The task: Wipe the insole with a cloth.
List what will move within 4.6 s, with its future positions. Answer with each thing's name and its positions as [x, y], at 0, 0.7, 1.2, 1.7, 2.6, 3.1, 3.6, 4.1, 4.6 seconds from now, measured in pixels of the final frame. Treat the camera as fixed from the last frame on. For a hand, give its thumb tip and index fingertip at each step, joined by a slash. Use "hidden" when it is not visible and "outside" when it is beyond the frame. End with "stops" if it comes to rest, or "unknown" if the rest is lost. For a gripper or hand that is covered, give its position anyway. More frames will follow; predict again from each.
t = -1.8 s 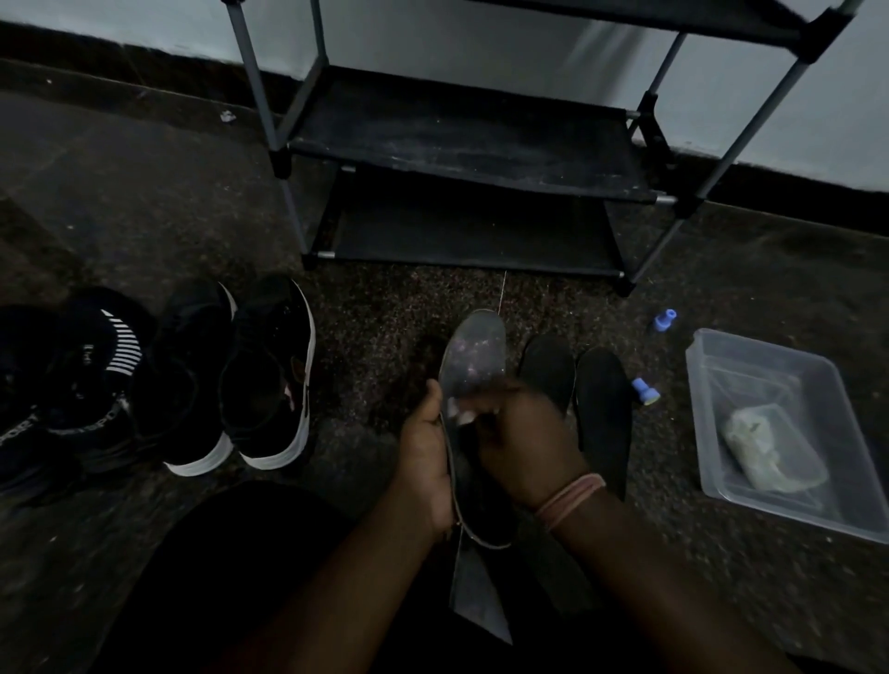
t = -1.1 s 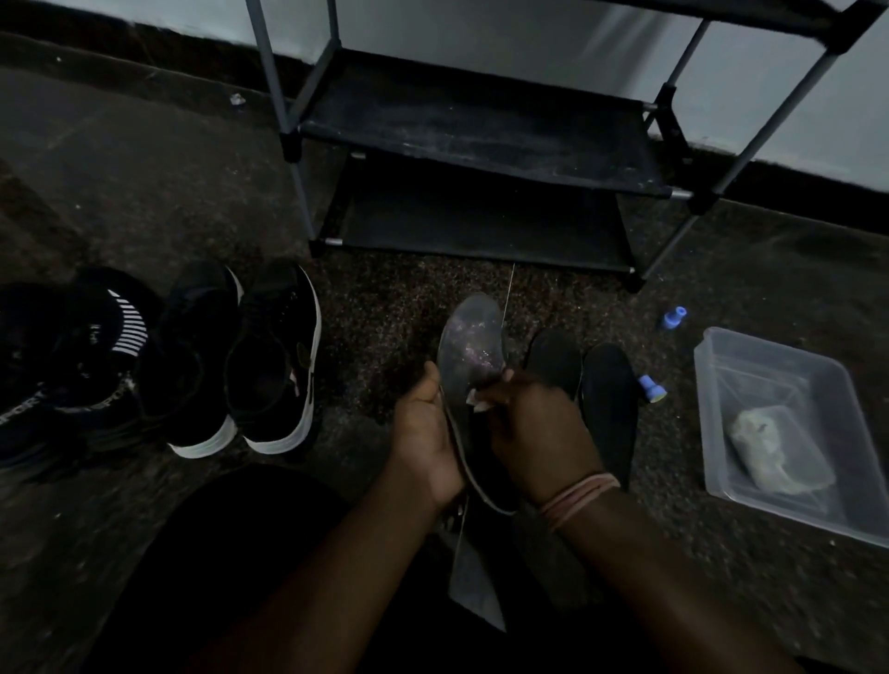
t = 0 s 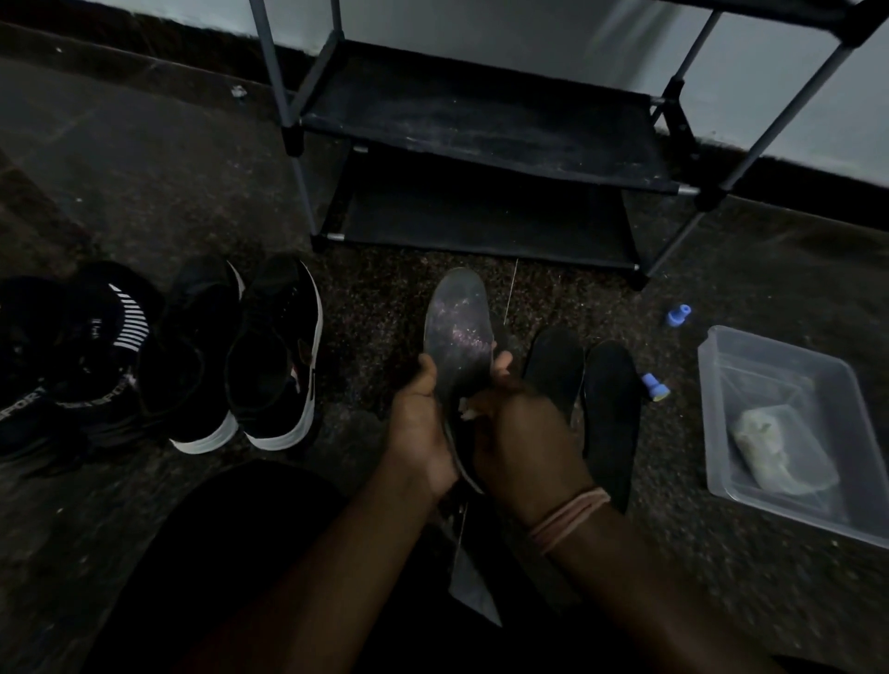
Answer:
black insole with pale edge: [463, 378] [469, 387] [488, 405] [503, 424] [489, 431] [489, 437] [493, 436] [492, 433] [499, 468]
small pink-white cloth: [468, 409] [478, 407] [480, 385] [504, 380] [481, 413] [470, 425] [478, 441] [479, 411] [468, 410]
left hand: [433, 354]/[492, 358] [446, 338]/[507, 351] [443, 348]/[520, 371] [460, 363]/[529, 379] [458, 363]/[514, 378] [442, 362]/[507, 379] [465, 362]/[509, 373] [467, 363]/[514, 370] [462, 365]/[519, 379]
right hand: [464, 419]/[458, 423] [485, 391]/[480, 375] [485, 389]/[474, 377] [517, 386]/[505, 385] [491, 413]/[480, 417] [473, 426]/[468, 424] [482, 438]/[484, 435] [479, 405]/[484, 409] [467, 398]/[478, 406]

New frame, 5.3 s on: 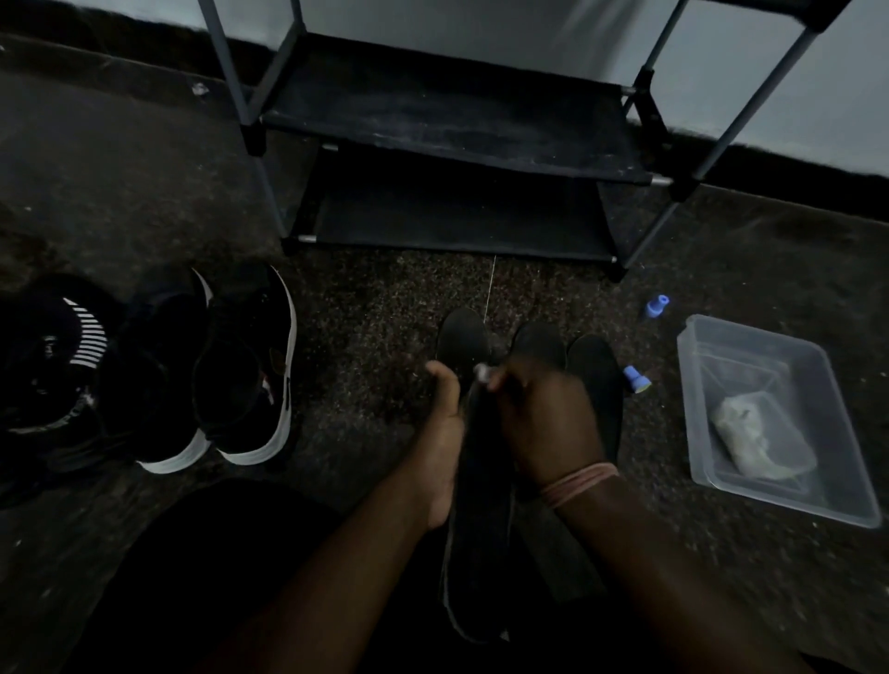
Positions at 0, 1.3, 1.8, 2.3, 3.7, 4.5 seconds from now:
black insole with pale edge: [482, 500] [482, 503] [485, 499] [479, 504] [488, 485] [474, 440]
small pink-white cloth: [482, 374] [495, 375] [526, 367] [504, 378] [532, 356] [496, 360]
left hand: [436, 360]/[516, 384] [443, 356]/[526, 382] [440, 361]/[540, 383] [447, 358]/[539, 388] [487, 362]/[541, 409] [427, 345]/[508, 363]
right hand: [485, 373]/[491, 389] [498, 373]/[500, 383] [534, 354]/[544, 367] [507, 377]/[506, 380] [537, 347]/[539, 355] [498, 363]/[498, 363]

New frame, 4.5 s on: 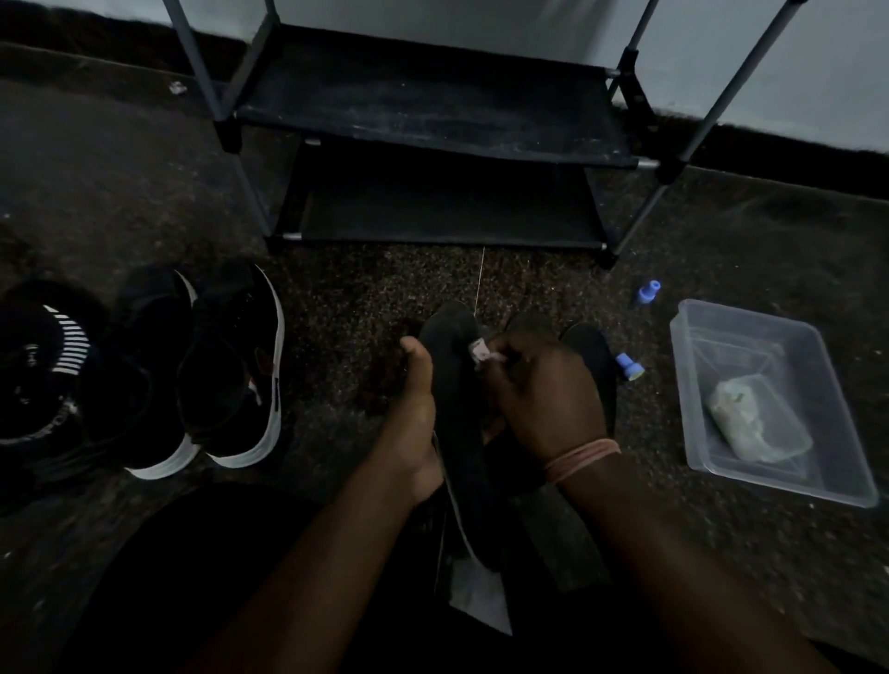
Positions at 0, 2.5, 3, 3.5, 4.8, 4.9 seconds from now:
black insole with pale edge: [463, 434] hidden hidden [491, 441] [375, 382] [370, 363]
small pink-white cloth: [482, 352] [445, 386] [485, 352] [503, 356] [437, 413] [443, 408]
right hand: [483, 355]/[484, 355] [443, 380]/[467, 410] [498, 356]/[491, 356] [512, 349]/[509, 362] [435, 413]/[442, 427] [444, 410]/[442, 410]

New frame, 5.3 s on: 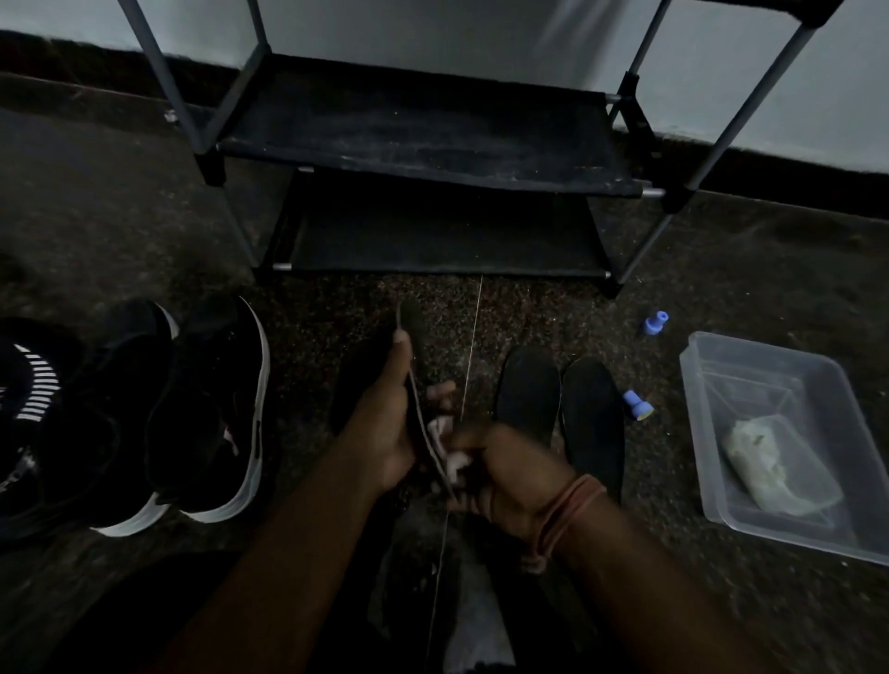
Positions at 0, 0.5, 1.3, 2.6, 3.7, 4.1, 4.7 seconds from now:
black insole with pale edge: [420, 403] [437, 402] [477, 429] [451, 392] [459, 403] [440, 396] [482, 432]
small pink-white cloth: [446, 445] [422, 424] [473, 384] [428, 419] [428, 422] [448, 415] [580, 343]
left hand: [408, 334]/[438, 365] [419, 354]/[466, 375] [465, 373]/[512, 385] [422, 355]/[477, 378] [435, 362]/[483, 377] [411, 356]/[477, 378] [471, 378]/[511, 417]
right hand: [434, 444]/[427, 441] [438, 434]/[422, 423] [476, 406]/[460, 383] [427, 425]/[417, 417] [431, 427]/[425, 428] [444, 416]/[454, 427] [590, 360]/[583, 349]

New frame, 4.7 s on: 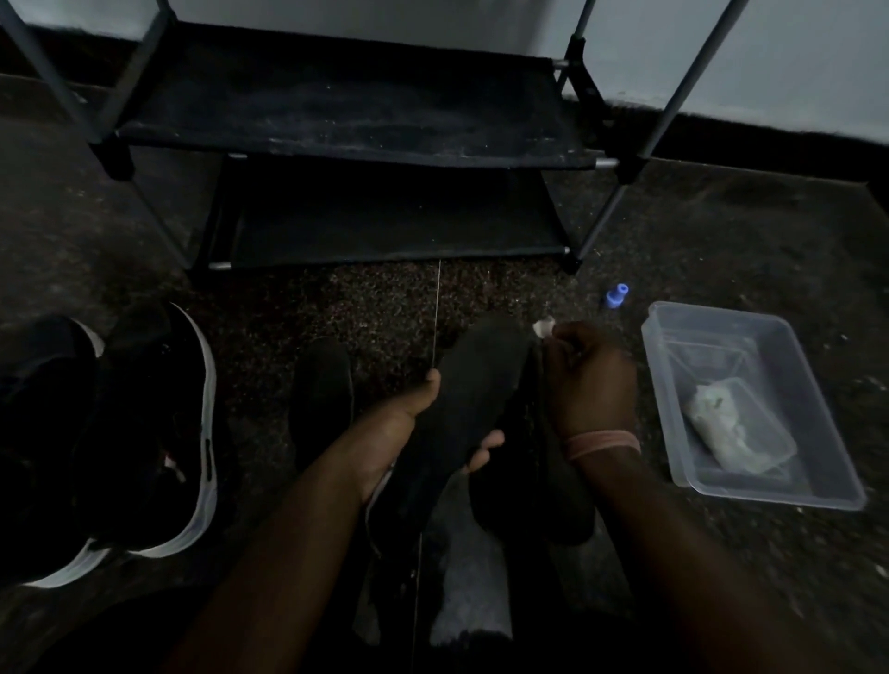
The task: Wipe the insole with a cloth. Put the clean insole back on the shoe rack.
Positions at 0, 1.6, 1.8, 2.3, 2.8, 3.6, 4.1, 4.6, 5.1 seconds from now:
black insole with pale edge: [321, 411] [321, 411] [321, 411] [321, 411] [321, 411] [321, 411] [327, 430] [344, 440] [329, 352]
black insole with pale edge: [451, 428] [424, 427] [424, 427] [424, 427] [424, 427] [424, 427] [433, 418] [422, 424] [409, 377]
small pink-white cloth: [545, 328] [714, 385] [695, 368] [757, 359] [752, 413] [729, 420] stops
left hand: [435, 373]/[480, 409] [410, 410]/[393, 391] [405, 423]/[394, 402] [411, 425]/[403, 402] [413, 432]/[403, 400] [393, 453]/[383, 428] [336, 478]/[326, 467] [354, 513]/[330, 502] [302, 454]/[319, 425]
right hand: [556, 343]/[548, 332] [721, 385]/[715, 381] [713, 368]/[703, 362] [777, 355]/[765, 362] [756, 401]/[750, 406] [649, 452]/[635, 434] [435, 501]/[453, 482] [457, 497]/[460, 484] [414, 448]/[406, 463]

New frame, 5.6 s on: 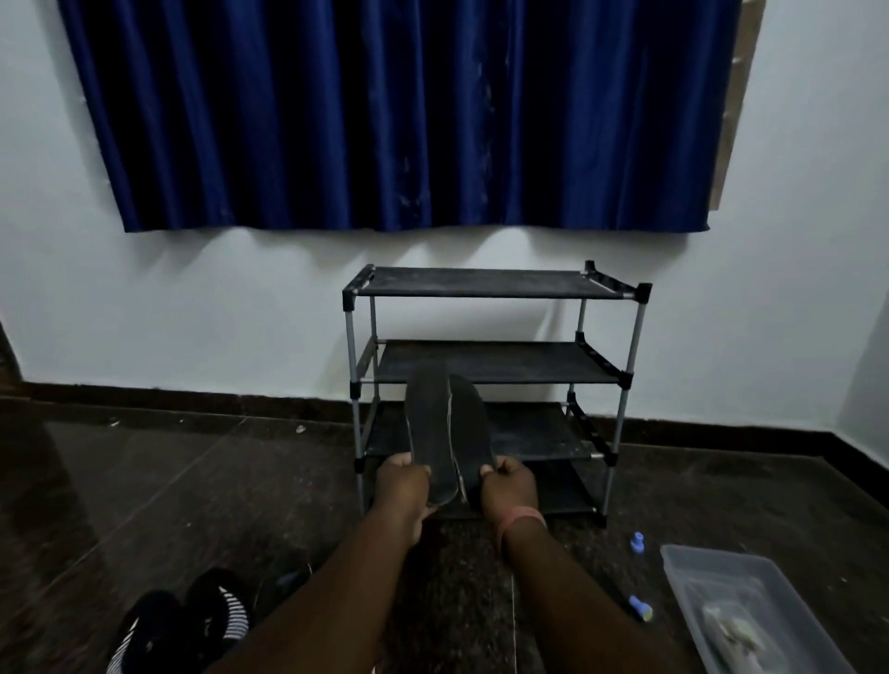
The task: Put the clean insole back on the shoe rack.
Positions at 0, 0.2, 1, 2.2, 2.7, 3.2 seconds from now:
black insole with pale edge: [431, 434] [413, 402] [401, 361] stops
black insole with pale edge: [471, 438] [464, 407] [440, 360] [449, 365] stops
black insole: [566, 633] [566, 633] [566, 633] [566, 633] [559, 585] [551, 536]
black insole: [618, 656] [618, 656] [618, 656] [618, 656] [603, 591] [588, 525]
left hand: [425, 471]/[431, 456] [407, 436]/[412, 424] [396, 364]/[391, 368] [528, 579]/[526, 584] unknown
right hand: [483, 472]/[476, 469] [474, 435]/[464, 429] [448, 356]/[449, 360] unknown

